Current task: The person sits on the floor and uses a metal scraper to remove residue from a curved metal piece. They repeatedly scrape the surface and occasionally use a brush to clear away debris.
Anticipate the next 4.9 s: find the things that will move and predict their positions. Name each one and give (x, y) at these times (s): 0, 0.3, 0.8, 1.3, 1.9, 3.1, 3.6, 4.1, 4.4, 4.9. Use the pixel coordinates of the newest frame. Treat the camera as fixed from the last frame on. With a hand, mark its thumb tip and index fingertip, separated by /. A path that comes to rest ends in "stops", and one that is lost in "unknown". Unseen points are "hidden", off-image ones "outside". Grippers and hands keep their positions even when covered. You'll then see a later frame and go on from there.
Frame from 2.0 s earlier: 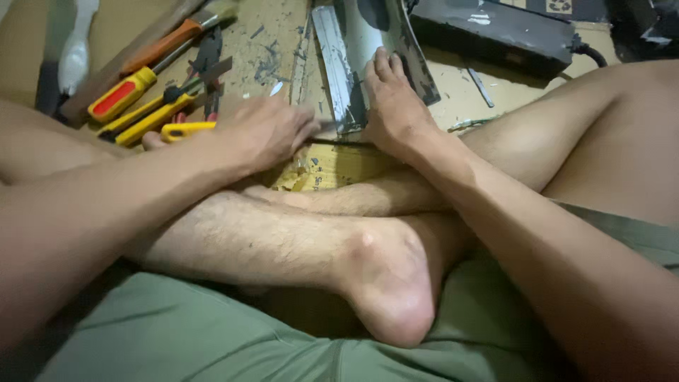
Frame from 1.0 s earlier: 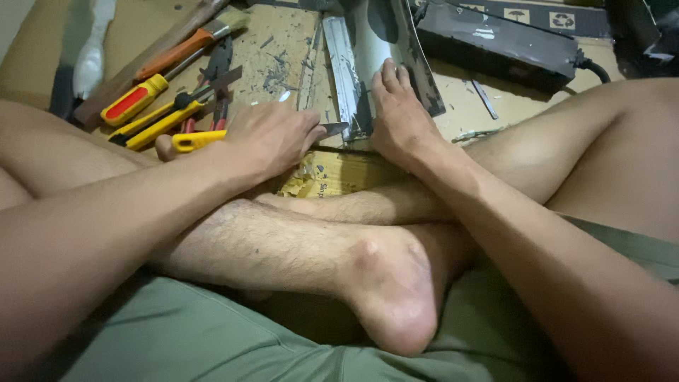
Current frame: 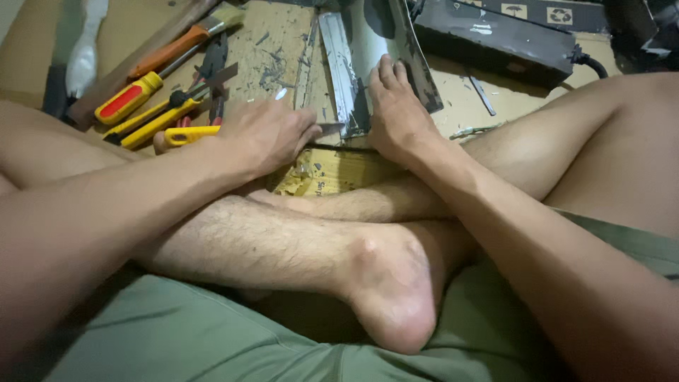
yellow-handled scraping knife: (255, 132) (253, 128) (252, 112) (256, 123) (256, 122) (256, 110) stops
yellow and black utility knife: (168, 109) (168, 109) (168, 109) (168, 109) (168, 109) (236, 92) (228, 107) (243, 106) (244, 102) (242, 111)
left hand: (321, 131)/(292, 138) (321, 131)/(290, 132) (311, 100)/(288, 118) (317, 123)/(289, 130) (321, 119)/(295, 127) (283, 73)/(278, 96) (310, 102)/(288, 127) (334, 102)/(303, 118) (333, 104)/(298, 114) (335, 109)/(302, 126)
right hand: (386, 126)/(375, 64) (383, 125)/(375, 63) (385, 125)/(375, 66) (389, 125)/(374, 64) (383, 129)/(370, 64) (340, 129)/(331, 99) (359, 115)/(354, 88) (346, 125)/(353, 93) stops

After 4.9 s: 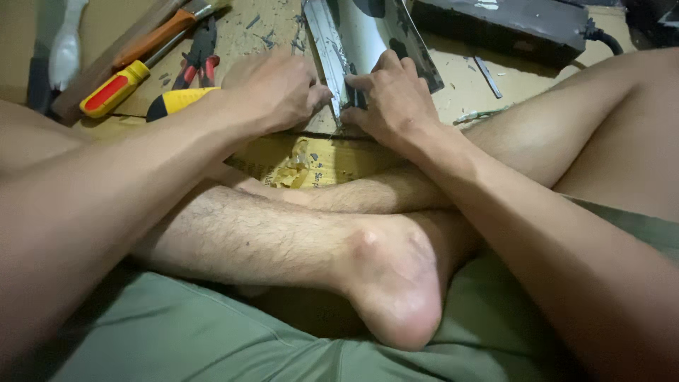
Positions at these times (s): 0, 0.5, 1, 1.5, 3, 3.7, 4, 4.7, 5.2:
yellow and black utility knife: (231, 100) (229, 110) (239, 111) (232, 110) (234, 100) (237, 97) (235, 96) (239, 100) (242, 102)
curved metal piece: (371, 47) (368, 49) (371, 47) (367, 50) (367, 46) (365, 29) (365, 28) (364, 30) (367, 33)
left hand: (331, 95)/(296, 114) (333, 101)/(298, 116) (330, 96)/(298, 122) (334, 99)/(298, 114) (323, 94)/(303, 108) (319, 95)/(300, 106) (318, 87)/(300, 101) (322, 89)/(304, 106) (327, 96)/(306, 110)

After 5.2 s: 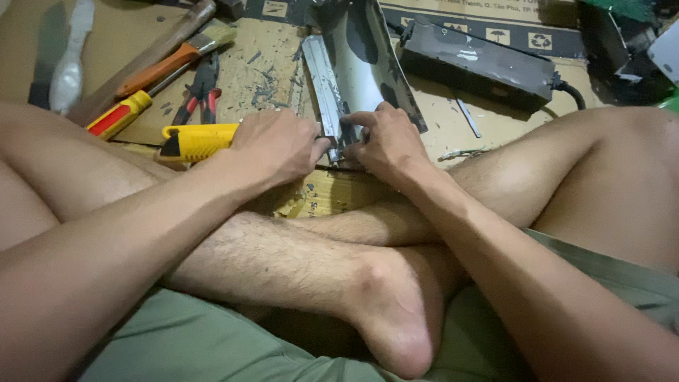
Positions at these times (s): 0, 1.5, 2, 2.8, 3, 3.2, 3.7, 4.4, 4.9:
yellow and black utility knife: (244, 142) (249, 140) (251, 148) (249, 152) hidden hidden hidden (247, 148) (252, 123)
left hand: (323, 137)/(302, 147) (321, 132)/(308, 149) (327, 153)/(307, 165) (325, 145)/(312, 163) (326, 142)/(313, 164) (324, 147)/(307, 168) (320, 148)/(308, 170) (336, 151)/(304, 168) (311, 132)/(303, 138)

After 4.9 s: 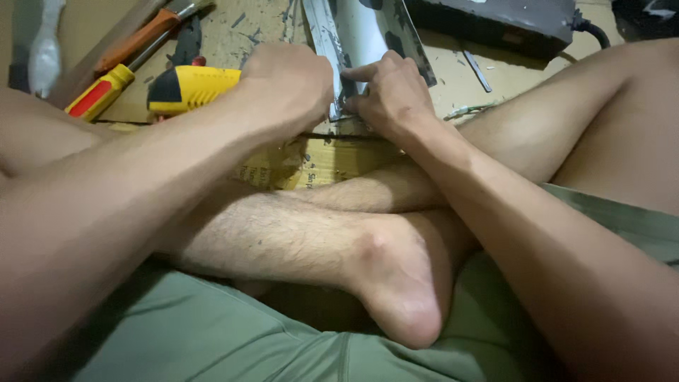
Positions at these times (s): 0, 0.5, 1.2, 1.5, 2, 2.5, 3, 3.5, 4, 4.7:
yellow-handled scraping knife: (233, 93) (233, 93) (233, 93) (233, 93) (241, 91) (241, 116) (245, 137) (236, 98) (250, 119) (235, 107)
yellow and black utility knife: (239, 88) (235, 99) (219, 75) (186, 66) (195, 67) stops
left hand: (303, 94)/(295, 102) (326, 89)/(300, 110) (292, 51)/(274, 86) (251, 59)/(241, 60) (281, 94)/(274, 99) (303, 114)/(287, 131) (317, 137)/(273, 153) (310, 109)/(285, 101) (311, 135)/(290, 150) (315, 112)/(290, 117)
right hand: (349, 103)/(346, 71) (350, 99)/(349, 69) (343, 89)/(344, 69) (334, 100)/(343, 68) (357, 100)/(344, 71) (357, 99)/(345, 73) (354, 103)/(345, 75) stops

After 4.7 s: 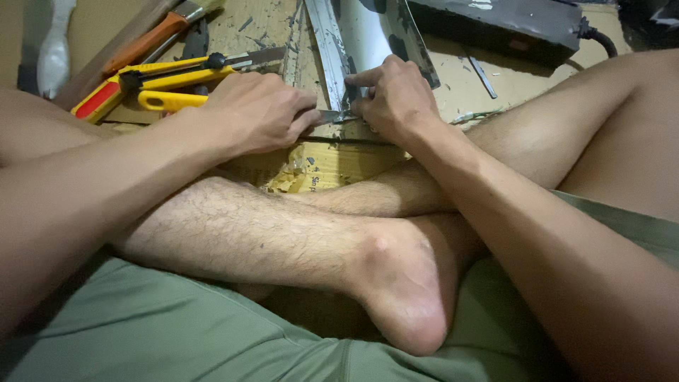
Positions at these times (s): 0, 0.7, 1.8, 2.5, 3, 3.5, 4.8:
yellow-handled scraping knife: (240, 108) (240, 113) (245, 115) (247, 118) (244, 122) (243, 110) (236, 88)
curved metal piece: (371, 41) (371, 40) (370, 32) (370, 33) (365, 28) (363, 19) (366, 22)
left hand: (320, 114)/(295, 119) (321, 117)/(294, 130) (319, 123)/(294, 129) (321, 120)/(309, 133) (319, 111)/(307, 126) (315, 105)/(298, 119) (322, 101)/(283, 117)

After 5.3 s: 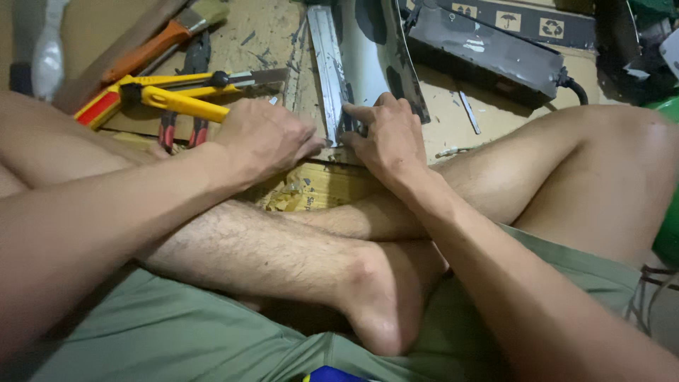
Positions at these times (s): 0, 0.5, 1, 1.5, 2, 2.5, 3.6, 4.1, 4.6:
yellow-handled scraping knife: (236, 118) (235, 118) (179, 124) (193, 139) stops
yellow and black utility knife: (205, 84) (205, 84) (205, 84) (223, 75) (240, 90) (244, 92) (234, 109) (230, 96) (232, 99)
left hand: (317, 133)/(283, 147) (317, 124)/(282, 144) (264, 101)/(238, 123) (242, 80)/(256, 60) (301, 81)/(277, 105) (304, 96)/(271, 110) (301, 107)/(268, 120) (300, 102)/(267, 110) (301, 104)/(267, 114)

